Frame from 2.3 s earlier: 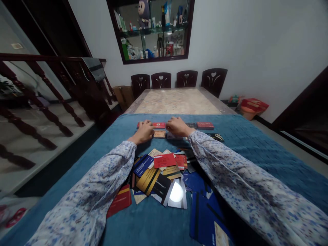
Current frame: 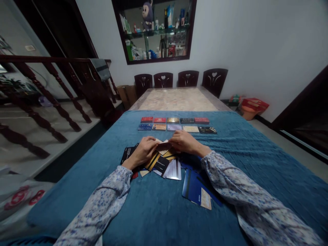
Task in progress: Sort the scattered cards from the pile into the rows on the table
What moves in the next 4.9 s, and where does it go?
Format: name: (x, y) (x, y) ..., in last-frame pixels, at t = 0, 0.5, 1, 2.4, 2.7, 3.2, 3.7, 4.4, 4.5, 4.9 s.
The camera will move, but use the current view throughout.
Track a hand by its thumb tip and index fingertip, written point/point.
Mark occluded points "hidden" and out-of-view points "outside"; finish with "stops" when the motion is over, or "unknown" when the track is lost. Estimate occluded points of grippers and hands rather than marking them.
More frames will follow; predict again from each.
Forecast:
red card with round emblem: (163, 146) (164, 144) (165, 140) (163, 144) (164, 143) (164, 142) (164, 141) (163, 141) (163, 141) (161, 135)
left hand: (156, 146)/(161, 144) (154, 144)/(160, 143) (155, 144)/(160, 143) (156, 145)/(160, 144) (155, 145)/(159, 137) (155, 146)/(159, 137) (156, 147)/(159, 135) (156, 147)/(160, 136) (155, 146)/(159, 136) (153, 140)/(158, 132)
right hand: (170, 142)/(169, 144) (172, 142)/(168, 142) (173, 139)/(172, 140) (172, 141)/(169, 141) (173, 141)/(167, 138) (173, 143)/(167, 137) (171, 144)/(167, 135) (170, 146)/(167, 136) (170, 146)/(167, 137) (168, 140)/(166, 132)

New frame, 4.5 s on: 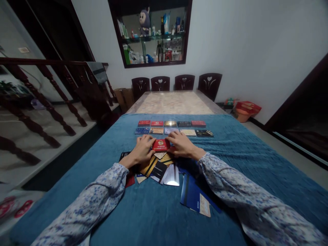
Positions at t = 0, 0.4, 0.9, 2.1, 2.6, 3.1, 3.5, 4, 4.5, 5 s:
red card with round emblem: (161, 145) (159, 139) (157, 130) (157, 123) stops
left hand: (153, 151)/(157, 141) (151, 144)/(156, 136) (150, 135)/(155, 129) (151, 127)/(154, 125) (151, 127)/(154, 126) (150, 127)/(154, 126) (150, 126)/(155, 122) (152, 123)/(154, 124) (149, 132)/(152, 134) (141, 146)/(145, 146)
right hand: (168, 150)/(165, 141) (166, 144)/(164, 136) (163, 135)/(163, 130) (162, 127)/(162, 124) (162, 127)/(162, 125) (162, 127)/(162, 125) (160, 126)/(163, 124) (162, 121)/(162, 122) (161, 130)/(161, 131) (155, 144)/(152, 142)

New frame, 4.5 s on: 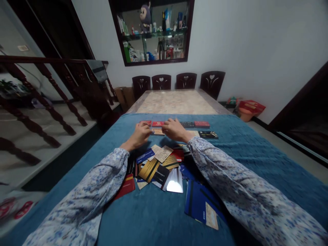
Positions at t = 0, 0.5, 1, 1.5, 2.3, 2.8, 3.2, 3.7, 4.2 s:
dark blue card with white text: (145, 156) (145, 156) (145, 156) (144, 157) (146, 150) stops
left hand: (150, 133)/(153, 135) (142, 148)/(146, 148) (140, 158)/(142, 156) (141, 162)/(142, 158) (139, 151)/(144, 151) (138, 149)/(142, 148) (139, 150)/(143, 148) stops
right hand: (163, 131)/(163, 132) (157, 146)/(154, 144) (153, 156)/(148, 151) (152, 158)/(150, 154) (156, 149)/(154, 150) (157, 148)/(156, 149) (154, 148)/(153, 150) (154, 148)/(151, 147) (152, 147)/(149, 145)

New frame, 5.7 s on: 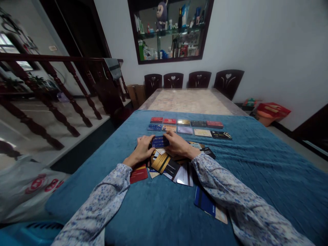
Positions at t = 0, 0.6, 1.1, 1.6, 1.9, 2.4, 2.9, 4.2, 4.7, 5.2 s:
dark blue card with white text: (159, 142) (157, 138) (154, 130) (154, 127) stops
left hand: (153, 148)/(156, 137) (150, 143)/(154, 134) (146, 135)/(153, 129) (147, 130)/(152, 125) (148, 130)/(152, 128) (148, 130)/(153, 129) (148, 130)/(153, 128) (157, 141)/(160, 139) (172, 152)/(169, 150) (173, 155)/(169, 155)
right hand: (168, 147)/(161, 139) (165, 144)/(163, 136) (160, 137)/(160, 130) (159, 131)/(159, 126) (159, 131)/(160, 127) (159, 131)/(159, 128) (160, 131)/(158, 128) (177, 139)/(174, 137) (180, 148)/(174, 146) (180, 148)/(175, 148)

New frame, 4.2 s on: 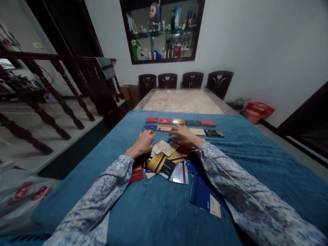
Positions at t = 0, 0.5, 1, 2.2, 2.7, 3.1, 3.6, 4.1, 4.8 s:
beige printed card: (168, 149) (168, 149) (169, 149) (168, 140) (167, 140) (164, 144) (164, 143) (163, 142) (163, 139)
left hand: (153, 141)/(156, 140) (167, 152)/(165, 150) (169, 155)/(165, 155) (158, 145)/(163, 144) (159, 143)/(162, 140) (161, 144)/(162, 145) (153, 146)/(157, 146) (154, 145)/(158, 140) (155, 144)/(159, 136)
right hand: (173, 139)/(169, 137) (176, 147)/(170, 145) (175, 148)/(170, 148) (174, 139)/(173, 139) (173, 137)/(168, 138) (166, 142)/(164, 143) (173, 141)/(169, 141) (173, 140)/(167, 138) (172, 143)/(164, 135)

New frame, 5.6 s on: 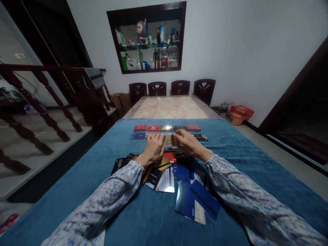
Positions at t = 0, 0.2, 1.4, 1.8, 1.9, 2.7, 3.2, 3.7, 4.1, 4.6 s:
beige printed card: (169, 140) (174, 137) (184, 135) stops
left hand: (162, 147)/(166, 138) (167, 145)/(171, 137) (176, 140)/(178, 140) (176, 140)/(177, 140) (176, 140)/(176, 140) (176, 139)/(178, 139) (168, 139)/(172, 138) (152, 148)/(155, 147) (145, 157)/(145, 156) (148, 162)/(145, 161)
right hand: (178, 142)/(171, 137) (183, 141)/(176, 136) (190, 139)/(189, 140) unknown

